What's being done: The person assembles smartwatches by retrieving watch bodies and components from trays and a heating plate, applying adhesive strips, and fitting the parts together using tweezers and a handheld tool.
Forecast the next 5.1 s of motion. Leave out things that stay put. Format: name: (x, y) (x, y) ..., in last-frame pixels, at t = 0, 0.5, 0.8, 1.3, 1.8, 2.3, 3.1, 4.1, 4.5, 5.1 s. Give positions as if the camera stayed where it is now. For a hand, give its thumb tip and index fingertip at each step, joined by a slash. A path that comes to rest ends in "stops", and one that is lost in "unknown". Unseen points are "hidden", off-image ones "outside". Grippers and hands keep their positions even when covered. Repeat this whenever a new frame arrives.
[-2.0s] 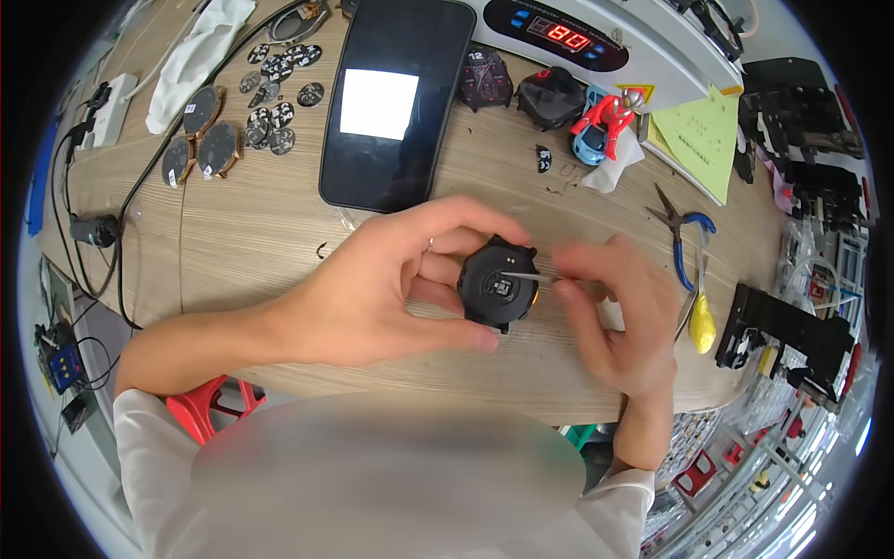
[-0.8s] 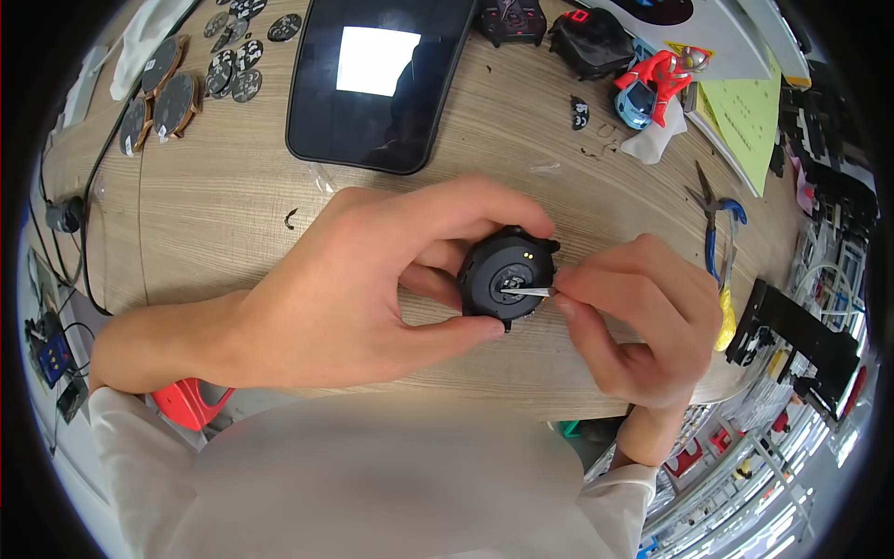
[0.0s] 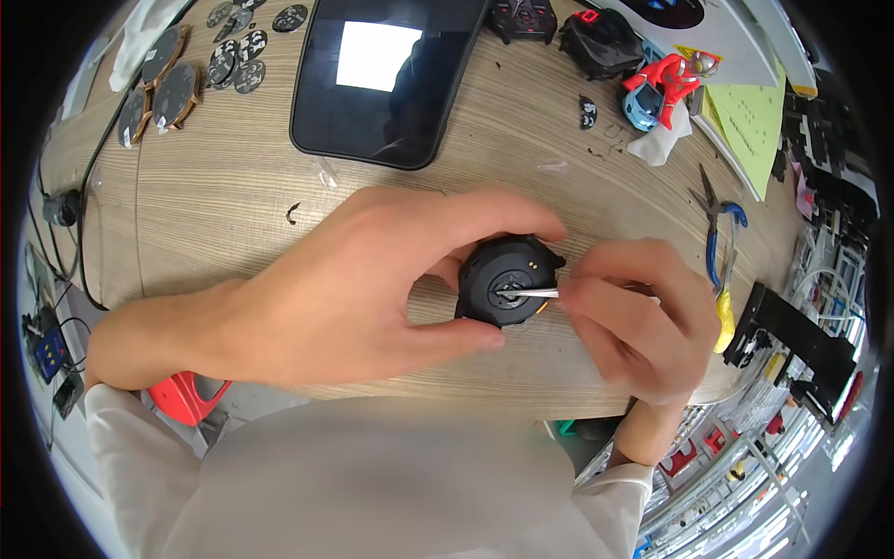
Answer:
black round smartwatch body: (508, 281) (507, 287) (510, 313) (496, 307) (499, 304) (500, 305) (500, 303) (500, 302) (502, 299) (520, 284)
silver metal tweezers: (553, 293) (544, 299) (554, 315) (538, 302) (540, 297) (543, 297) (538, 299) (550, 295) (543, 283) (581, 289)
left hand: (477, 333)/(546, 224) (477, 342)/(546, 236) (467, 341)/(538, 256) (449, 335)/(513, 275) (457, 339)/(507, 269) (459, 340)/(510, 263) (461, 340)/(508, 264) (462, 335)/(513, 263) (464, 330)/(519, 254) (483, 350)/(568, 224)
right hand: (574, 305)/(569, 282) (579, 305)/(561, 283) (582, 310)/(567, 292) (562, 306)/(553, 288) (556, 304)/(555, 284) (560, 312)/(557, 288) (553, 322)/(548, 289) (552, 312)/(551, 279) (549, 296)/(554, 263) (574, 293)/(588, 276)

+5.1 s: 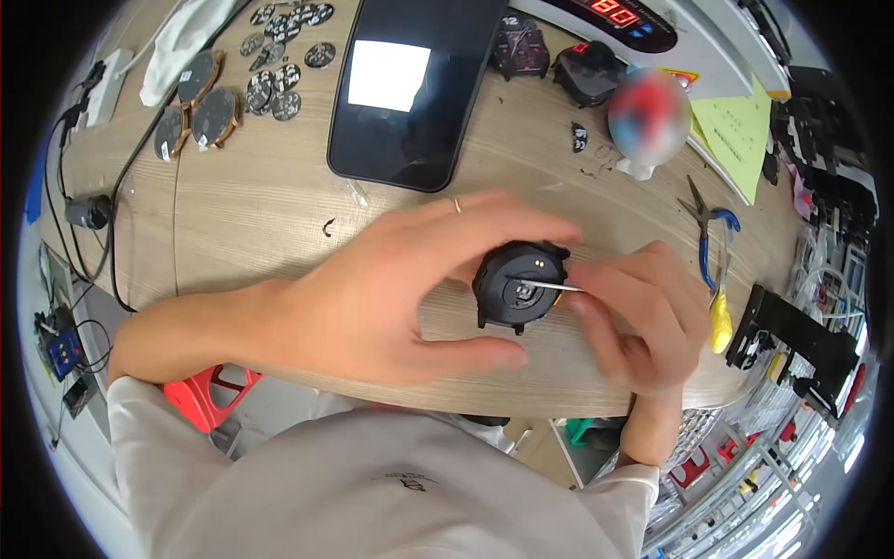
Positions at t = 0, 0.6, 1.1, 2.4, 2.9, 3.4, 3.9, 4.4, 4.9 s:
black round smartwatch body: (521, 285) (536, 302) (533, 309) (468, 269) (455, 306) (458, 314) (461, 316) (459, 321) (460, 329)
silver metal tweezers: (574, 289) (582, 304) (586, 307) (554, 316) (535, 304) (525, 309) (516, 313) (524, 314) (518, 323)
left hand: (492, 342)/(558, 234) (490, 373)/(574, 236) (512, 387)/(568, 256) (509, 176)/(517, 292) (501, 239)/(495, 334) (503, 256)/(493, 335) (501, 262)/(494, 335) (503, 268)/(488, 341) (495, 280)/(478, 344)
right hand: (570, 294)/(578, 277) (590, 308)/(604, 299) (598, 312)/(610, 306) (556, 321)/(558, 299) (551, 316)/(550, 293) (545, 310)/(542, 298) (540, 317)/(533, 303) (553, 323)/(541, 303) (544, 326)/(533, 308)

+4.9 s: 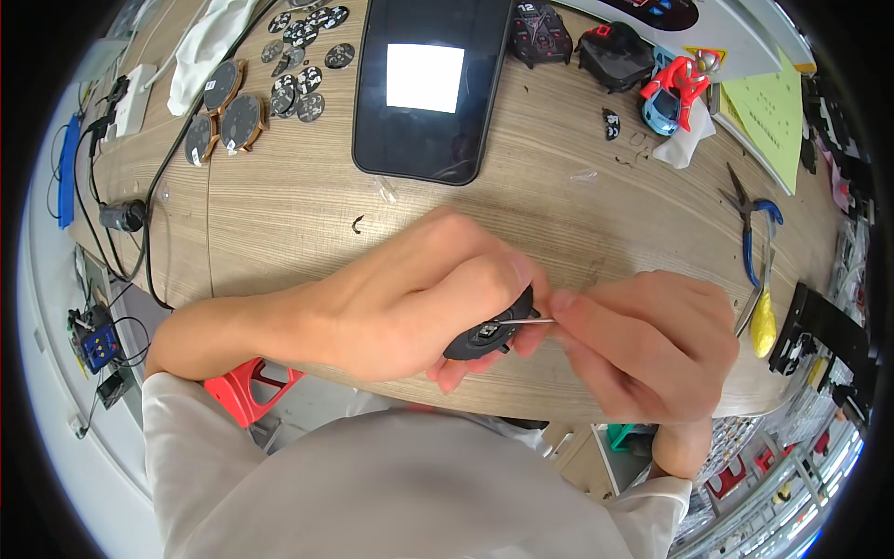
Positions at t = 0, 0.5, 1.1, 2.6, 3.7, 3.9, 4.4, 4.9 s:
black round smartwatch body: (487, 327) (487, 331) (488, 332) (491, 304) (497, 303) (498, 299) (496, 309) (496, 308)
silver metal tweezers: (550, 321) (557, 323) (545, 325) (600, 306) (540, 316) (593, 401) (566, 318) (548, 295)
left hand: (522, 274)/(510, 344) (521, 275)/(512, 350) (526, 269)/(513, 338) (528, 224)/(535, 309) (528, 233)/(536, 306) (520, 222)/(536, 305) (530, 245)/(522, 325) (522, 246)/(522, 325)
right hand: (579, 325)/(566, 305) (563, 326)/(554, 301) (552, 335)/(556, 308) (559, 313)/(547, 296) (555, 332)/(558, 296) (538, 338)/(557, 308) (562, 319)/(578, 293) (553, 301)/(561, 275)

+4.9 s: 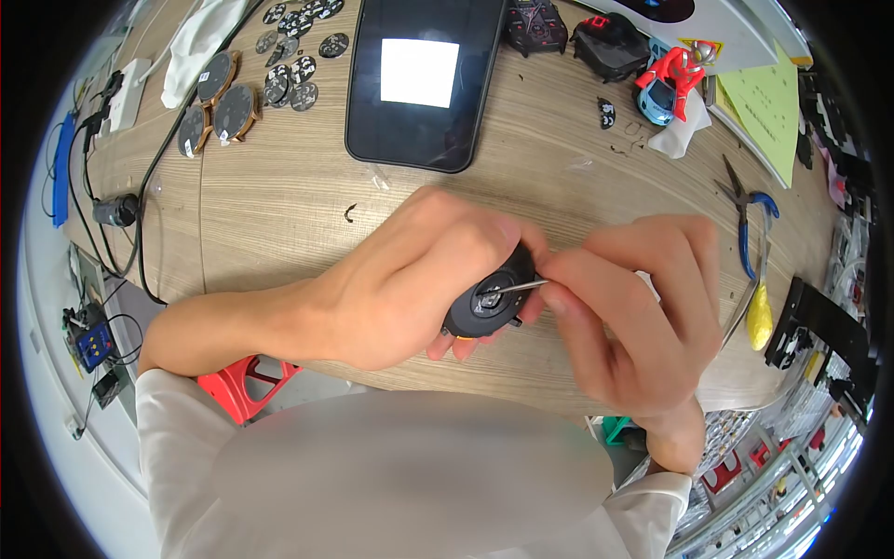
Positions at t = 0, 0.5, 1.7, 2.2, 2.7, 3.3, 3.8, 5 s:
black round smartwatch body: (490, 295) (490, 298) (487, 308) (487, 306) (486, 306) (544, 255) (526, 303) (530, 294)
silver metal tweezers: (543, 282) (542, 283) (537, 294) (539, 290) (535, 293) (631, 275) (654, 316) (529, 367)
left hand: (517, 231)/(518, 313) (511, 232)/(521, 309) (516, 250)/(503, 322) (509, 253)/(505, 322) (516, 255)/(501, 326) (540, 279)/(571, 250) (482, 330)/(605, 236) (498, 314)/(576, 262)
right hand: (549, 289)/(557, 261) (556, 282)/(558, 260) (546, 300)/(553, 270) (547, 295)/(558, 264) (538, 300)/(549, 263) (591, 295)/(608, 227) (617, 288)/(614, 271) (550, 346)/(536, 300)

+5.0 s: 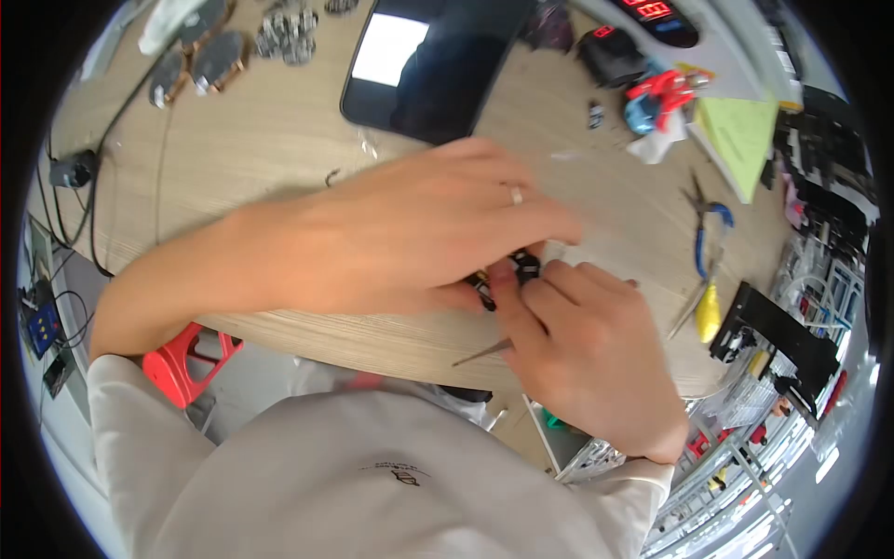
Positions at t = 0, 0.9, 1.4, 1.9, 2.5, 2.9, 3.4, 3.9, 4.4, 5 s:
black round smartwatch body: (508, 274) (534, 282) (519, 261) (518, 263) (520, 267) (518, 266) (525, 256) stops
silver metal tweezers: (503, 345) (659, 234) (615, 228) (603, 233) (594, 219) (593, 222) (626, 246) (567, 263) (572, 270) (565, 273)
left hand: (475, 292)/(560, 246) (480, 314)/(555, 245) (491, 295)/(530, 224) (498, 281)/(535, 220) (506, 277)/(549, 223) (502, 276)/(548, 224) (492, 277)/(542, 220) (500, 272)/(538, 220) (499, 274)/(537, 219) (494, 282)/(535, 221)
right hand: (522, 326)/(512, 280) (620, 232)/(613, 224) (564, 231)/(554, 240) (548, 239)/(546, 245) (545, 217)/(546, 235) (543, 231)/(543, 241) (623, 244)/(608, 227) (567, 262)/(585, 252) (567, 267)/(584, 254) (557, 270)/(580, 257)

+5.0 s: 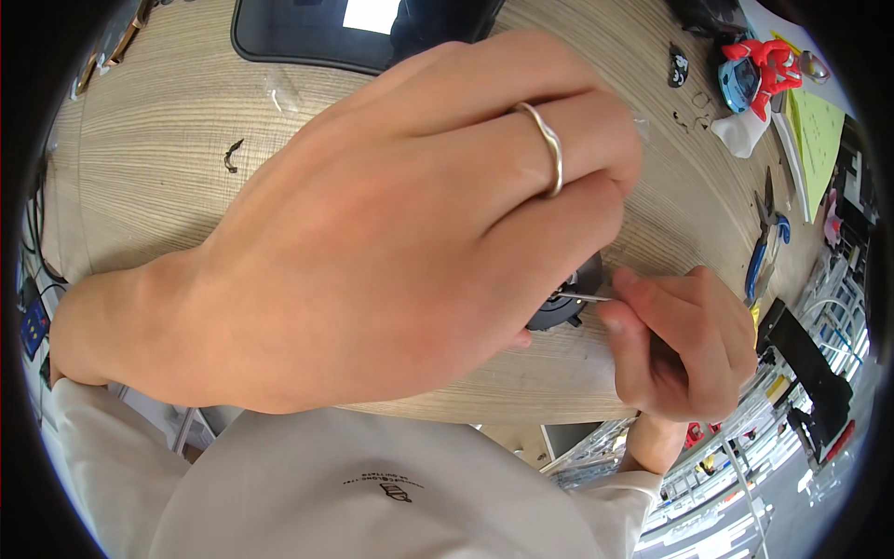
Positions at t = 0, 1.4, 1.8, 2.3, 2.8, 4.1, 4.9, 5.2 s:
black round smartwatch body: (562, 293) (571, 316) (568, 321) (571, 322) (567, 328) (559, 299) stops
silver metal tweezers: (606, 300) (617, 306) (612, 314) (627, 305) (618, 302) (608, 309) (607, 298) (610, 308)
left hand: (500, 313)/(582, 232) (481, 299)/(540, 222) (482, 300)/(540, 221) (478, 304)/(539, 224) (479, 305)/(540, 224) (501, 328)/(591, 248) (513, 326)/(620, 252) (505, 328)/(608, 248)
right hand: (594, 291)/(632, 282) (611, 304)/(639, 282) (604, 317)/(636, 296) (623, 314)/(646, 295) (621, 301)/(638, 278) (620, 312)/(635, 290) (612, 309)/(638, 282) (608, 312)/(636, 286)

